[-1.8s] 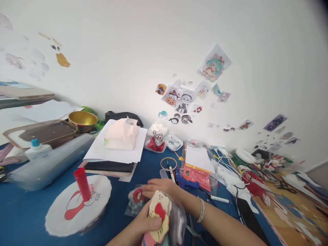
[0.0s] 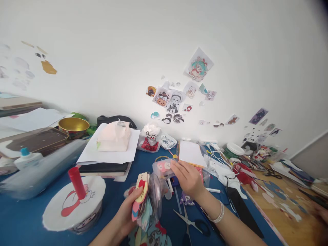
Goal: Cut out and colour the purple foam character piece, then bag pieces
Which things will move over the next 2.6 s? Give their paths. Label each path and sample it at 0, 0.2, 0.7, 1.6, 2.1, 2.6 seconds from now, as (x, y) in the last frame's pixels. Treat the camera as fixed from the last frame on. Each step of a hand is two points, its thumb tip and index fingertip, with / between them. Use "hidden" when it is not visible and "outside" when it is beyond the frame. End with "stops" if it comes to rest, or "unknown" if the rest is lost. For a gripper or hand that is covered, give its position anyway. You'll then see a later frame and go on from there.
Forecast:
clear bag with a pink and tan foam piece: (165, 168) (177, 159) (167, 181) (164, 182) (167, 183) hidden
clear packet of red, yellow and white sheets: (192, 159) (192, 159) (192, 159) (192, 159) (190, 160) (196, 149)
right hand: (178, 173)/(170, 165) (188, 162)/(181, 158) (175, 188)/(171, 178) (199, 174)/(190, 161) (197, 165)/(197, 163) (204, 137)/(203, 137)

